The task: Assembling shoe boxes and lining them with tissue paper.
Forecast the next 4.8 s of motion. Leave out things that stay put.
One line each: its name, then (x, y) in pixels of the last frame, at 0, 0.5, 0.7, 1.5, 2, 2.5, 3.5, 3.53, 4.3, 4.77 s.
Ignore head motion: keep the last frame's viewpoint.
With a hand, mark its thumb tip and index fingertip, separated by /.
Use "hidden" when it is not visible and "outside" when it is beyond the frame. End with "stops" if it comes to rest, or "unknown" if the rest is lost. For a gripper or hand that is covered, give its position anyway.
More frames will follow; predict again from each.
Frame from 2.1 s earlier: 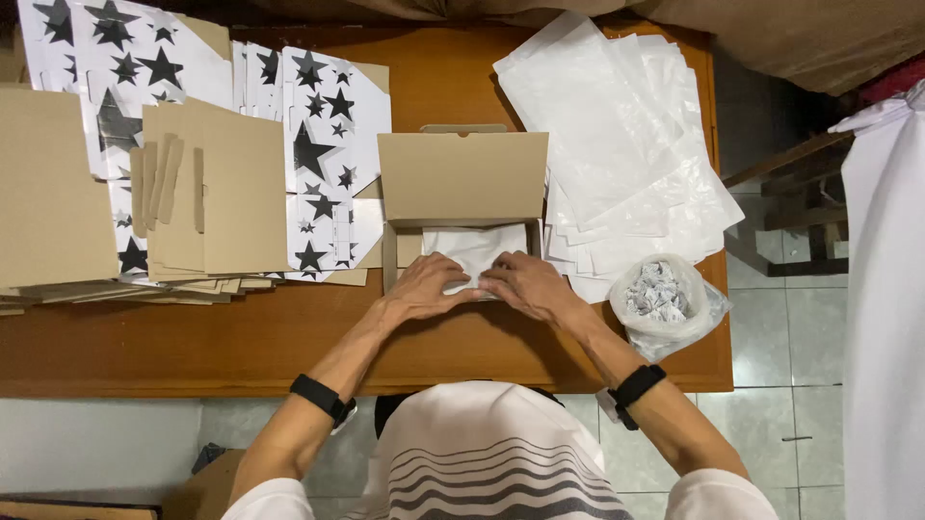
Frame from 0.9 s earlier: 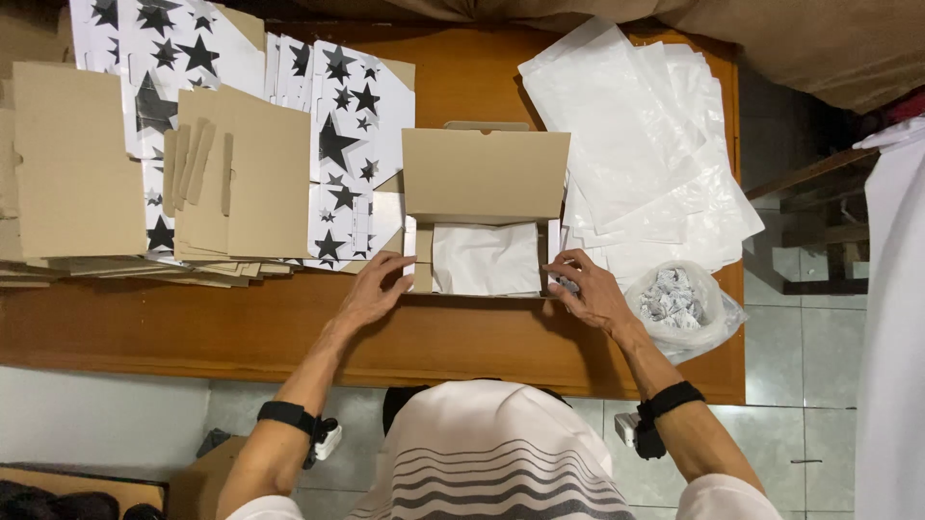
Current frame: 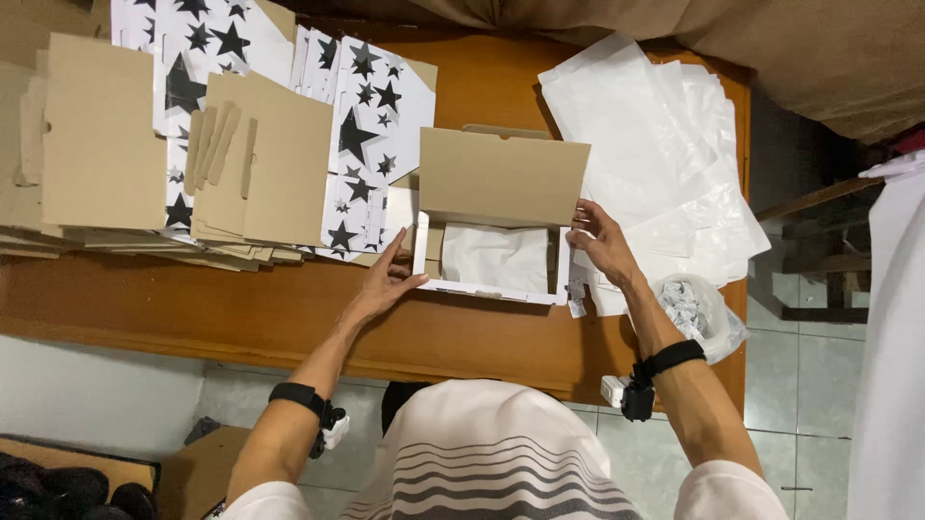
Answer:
star-patterned shoe box: (494, 243) (492, 257) (495, 258) (495, 263) (497, 262) (494, 261) (498, 265) (497, 264) (505, 121) (500, 103)
left hand: (427, 279)/(403, 229) (422, 297)/(443, 256) (460, 299)/(467, 267) (452, 306)/(470, 289) (474, 315)/(484, 293) (474, 307)/(483, 292) (465, 283)/(464, 260) (463, 278)/(458, 251) (390, 223)/(367, 196) (378, 221)/(339, 170)
right hand: (572, 234)/(572, 202) (527, 295)/(529, 265) (511, 310)/(507, 275) (515, 316)/(502, 291) (497, 319)/(501, 291) (498, 308)/(498, 295) (551, 276)/(550, 268) (552, 278)/(551, 268) (541, 153)/(531, 163) (534, 140)/(568, 130)

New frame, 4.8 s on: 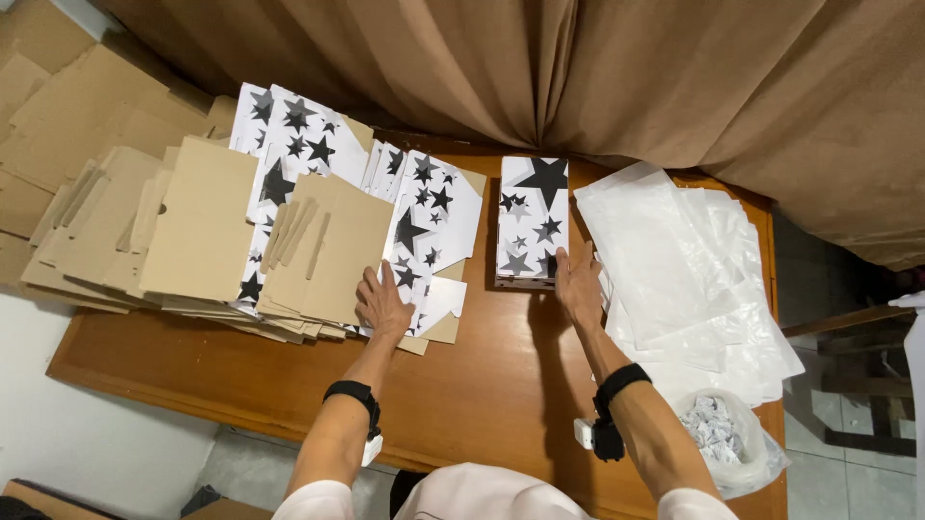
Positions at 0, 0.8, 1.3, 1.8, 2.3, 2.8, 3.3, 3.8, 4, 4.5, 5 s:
star-patterned shoe box: (532, 221) (538, 185) (524, 189) stops
star-patterned shoe box: (396, 246) (405, 244) (409, 283) (476, 342) (475, 350) (480, 336) (490, 338) stops
left hand: (410, 309)/(383, 262) (390, 287)/(386, 278) (324, 273)/(331, 254) (402, 309)/(422, 309) (419, 330)/(414, 311) (407, 311)/(396, 302) (420, 316)/(403, 305) (453, 347)/(444, 308) (457, 344)/(454, 317) (449, 328)/(448, 294) (461, 334)/(445, 308)
right hand: (560, 251)/(591, 244) (545, 246)/(543, 229) (473, 337)/(460, 307) (481, 391)/(498, 365) (456, 362)/(469, 338) (489, 372)/(500, 349) (509, 353)/(529, 309) (512, 352)/(525, 290) (512, 352)/(521, 289) (574, 344)/(597, 317) (533, 366)/(539, 338)

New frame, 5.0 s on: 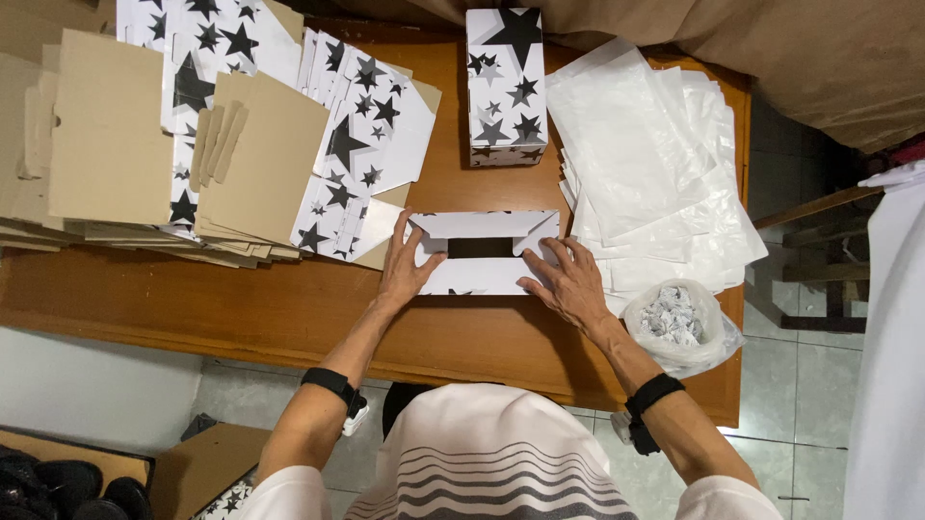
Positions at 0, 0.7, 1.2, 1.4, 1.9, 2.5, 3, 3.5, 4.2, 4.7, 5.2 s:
star-patterned shoe box: (481, 253) (481, 258) (481, 267) (478, 274) (467, 252) (470, 250) (460, 256) (465, 257) (486, 244) stops
white tissue paper sheet: (626, 137) (626, 137) (626, 137) (626, 137) (626, 137) (626, 137) (618, 142) (610, 140) (504, 212) (484, 238) (492, 246)
left hand: (445, 258)/(427, 232) (441, 255)/(429, 228) (402, 227)/(390, 222) (398, 223)/(396, 240) (383, 260)/(377, 267) (394, 269)/(391, 244) (388, 271)/(387, 254) (390, 269)/(391, 255) (415, 242)/(414, 239) (439, 231)/(430, 226) (448, 220)/(431, 209)
right hand: (522, 284)/(527, 255) (527, 235)/(552, 202) (555, 216)/(569, 196) (557, 225)/(552, 236) (557, 232)/(549, 239) (556, 255)/(557, 236) (616, 231)/(610, 203) (601, 232)/(602, 228) (468, 283)/(469, 266) (445, 275)/(460, 282) (586, 255)/(586, 266)

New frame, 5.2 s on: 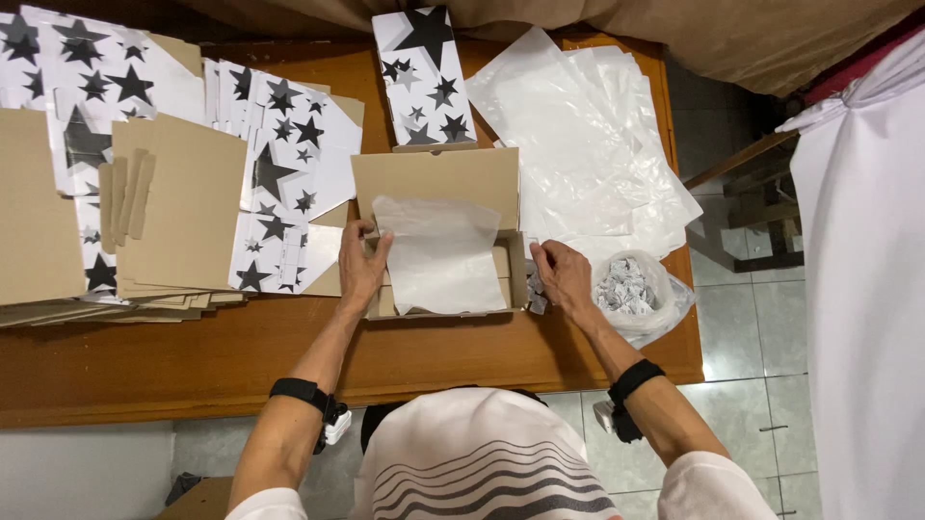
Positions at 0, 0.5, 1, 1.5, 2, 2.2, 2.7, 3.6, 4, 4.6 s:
white tissue paper sheet: (441, 256) (443, 245) (439, 249) (444, 272) (437, 279) (430, 274) (430, 274) (430, 274) (430, 274) hidden
small white silica gel packet: (536, 269) (542, 268) (439, 274) hidden hidden hidden hidden hidden hidden hidden
left hand: (393, 235)/(373, 226) (393, 238)/(368, 237) (396, 243)/(359, 201) (392, 287)/(400, 279) (385, 277)/(389, 263) (354, 256)/(334, 242) (371, 270)/(361, 252) (376, 301)/(347, 257) (378, 301)/(362, 262) (368, 289)/(360, 260)
right hand: (537, 246)/(539, 256) (544, 273)/(549, 269) (489, 213)/(512, 170) (509, 266)/(495, 260) (481, 256)/(497, 250) (501, 218)/(520, 195) (503, 251)/(496, 221) (508, 279)/(529, 216) (500, 235)/(516, 190) (521, 217)/(505, 229)

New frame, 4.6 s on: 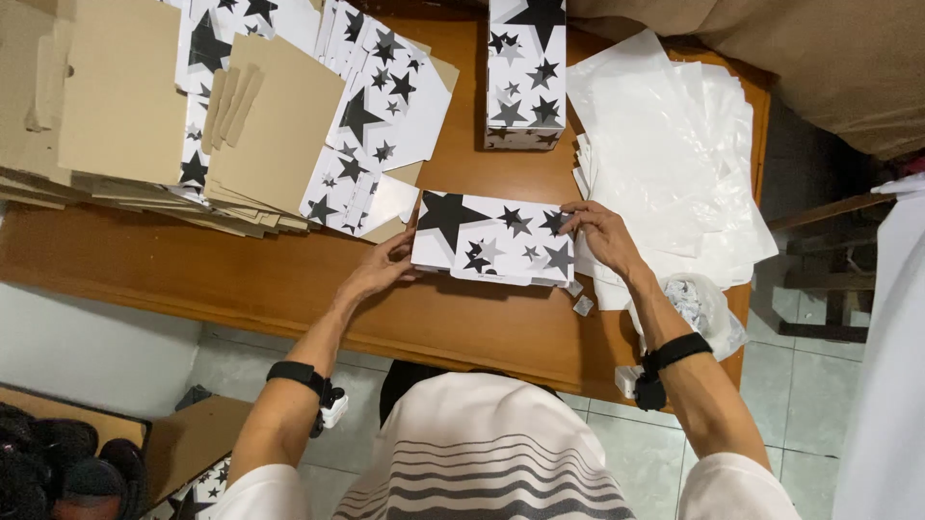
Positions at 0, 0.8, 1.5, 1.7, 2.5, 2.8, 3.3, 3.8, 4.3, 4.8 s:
star-patterned shoe box: (494, 238) (501, 239) (500, 244) (500, 245) (498, 245) (499, 247) (491, 248) (475, 238) (461, 216) outside
left hand: (418, 260)/(415, 231) (472, 284)/(483, 245) (468, 291)/(484, 257) (468, 292)/(483, 258) (477, 297)/(484, 258) (482, 301)/(485, 259) (477, 290)/(485, 257) (446, 260)/(422, 244) (437, 266)/(411, 227) outside
right hand: (584, 223)/(565, 232) (515, 287)/(507, 260) (508, 298)/(501, 286) (512, 302)/(496, 292) (508, 303)/(497, 290) (512, 296)/(506, 285) (529, 248)/(548, 215) (515, 286)/(526, 237) (512, 296)/(499, 263) (204, 408)/(157, 395)

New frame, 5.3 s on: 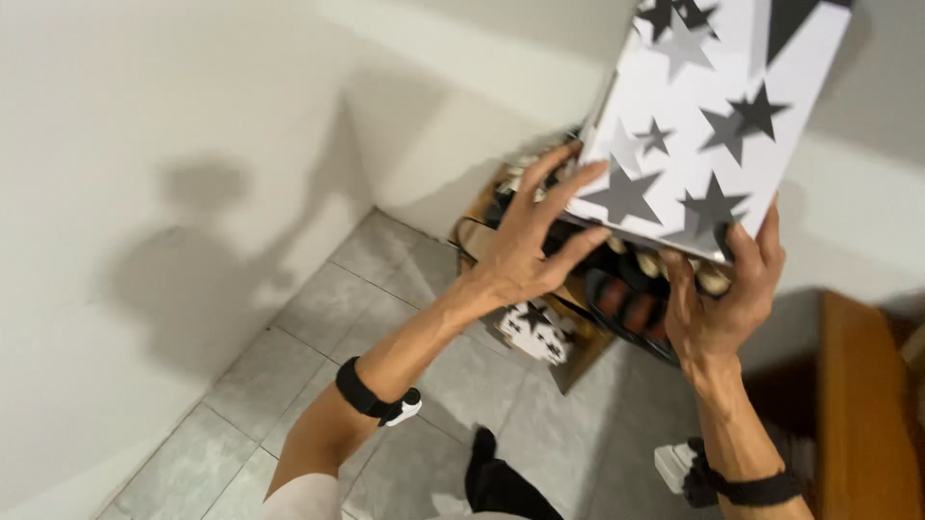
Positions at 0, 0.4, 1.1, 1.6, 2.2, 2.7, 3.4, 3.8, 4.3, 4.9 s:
star-patterned shoe box: (705, 116) outside outside outside outside hidden hidden hidden hidden hidden
left hand: (599, 242)/(601, 174) (372, 38)/outside outside outside outside (528, 271)/(532, 241) outside unknown
right hand: (662, 245)/(735, 225) (470, 46)/outside outside outside outside (528, 257)/(552, 215) unknown

